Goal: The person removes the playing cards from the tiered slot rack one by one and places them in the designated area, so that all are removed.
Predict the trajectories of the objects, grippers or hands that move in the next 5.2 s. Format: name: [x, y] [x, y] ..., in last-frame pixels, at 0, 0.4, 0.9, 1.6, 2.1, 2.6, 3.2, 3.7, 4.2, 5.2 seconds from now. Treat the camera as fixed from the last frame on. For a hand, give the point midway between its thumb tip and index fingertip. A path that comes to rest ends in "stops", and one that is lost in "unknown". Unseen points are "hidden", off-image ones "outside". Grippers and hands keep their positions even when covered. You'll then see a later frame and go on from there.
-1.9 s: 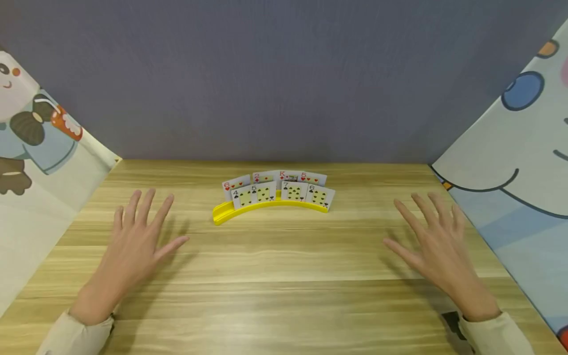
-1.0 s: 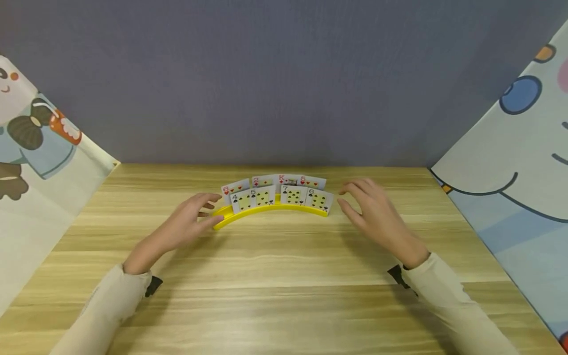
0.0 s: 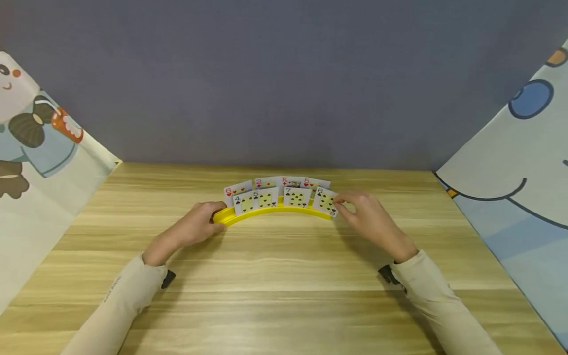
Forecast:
six of spades card: [326, 203] [332, 202] [351, 204] [361, 184] [350, 174] [344, 177] [343, 189] [343, 192] stops
right hand: [337, 206] [345, 205] [361, 199] [373, 179] [360, 170] [355, 177] [353, 188] [352, 192] [352, 194] [349, 181]

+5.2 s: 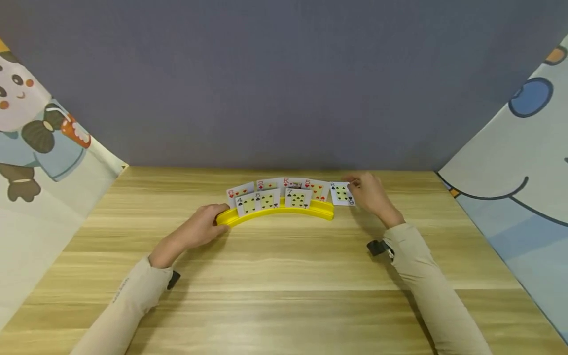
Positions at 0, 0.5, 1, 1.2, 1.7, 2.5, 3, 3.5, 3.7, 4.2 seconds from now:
seven of spades card: [298, 198] [298, 198] [298, 198] [298, 198] [298, 200] [297, 201] [297, 195] [299, 193] [300, 195] [317, 188]
right hand: [350, 181] [339, 171] [320, 182] [314, 190] [308, 198] [306, 206] [305, 200] [307, 197] [310, 196] [330, 190]

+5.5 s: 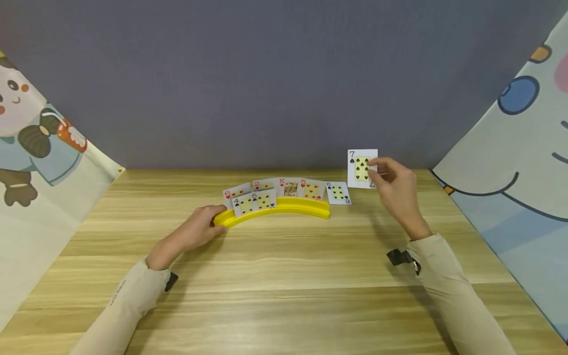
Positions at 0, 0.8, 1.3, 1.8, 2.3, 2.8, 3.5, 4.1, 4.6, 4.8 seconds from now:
seven of spades card: [362, 169] [365, 179] [361, 189] [358, 191] stops
right hand: [373, 167] [377, 180] [373, 192] [369, 197] [369, 199] [369, 199] [366, 193] [353, 182] [337, 178] [325, 179]

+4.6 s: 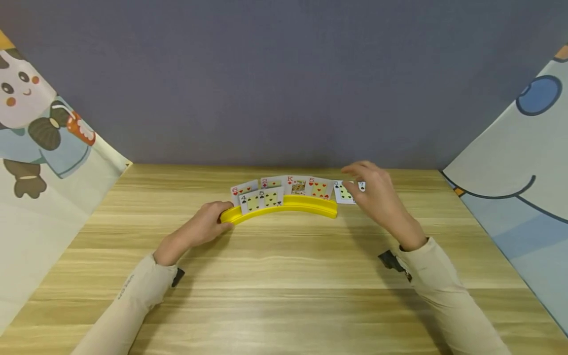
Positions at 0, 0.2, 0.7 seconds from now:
right hand: [347, 177] [334, 179] [297, 185]

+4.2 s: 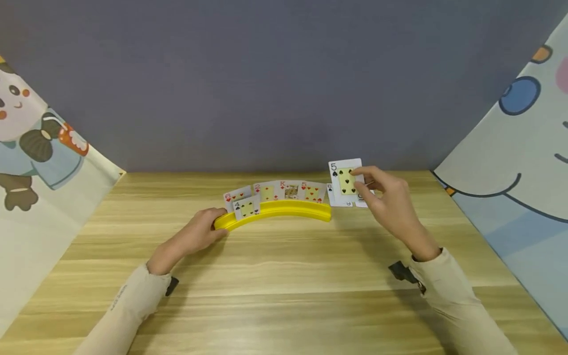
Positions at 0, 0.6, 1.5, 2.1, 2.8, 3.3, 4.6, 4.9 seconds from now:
five of spades card: [347, 181] [371, 171] [393, 177] [395, 191] [393, 195] [391, 196] stops
right hand: [357, 180] [382, 171] [404, 178] [407, 192] [401, 199] [401, 200] [376, 182] [354, 182]

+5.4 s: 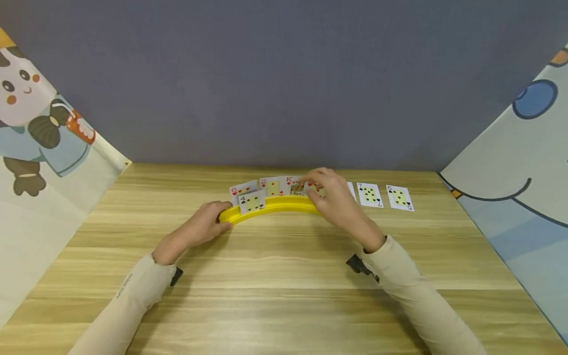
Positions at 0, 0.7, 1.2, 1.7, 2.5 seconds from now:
four of spades card: [252, 202] [252, 202] [252, 203] [270, 202] [309, 188]
right hand: [305, 187] [258, 199] [261, 199] [274, 199] [319, 194]

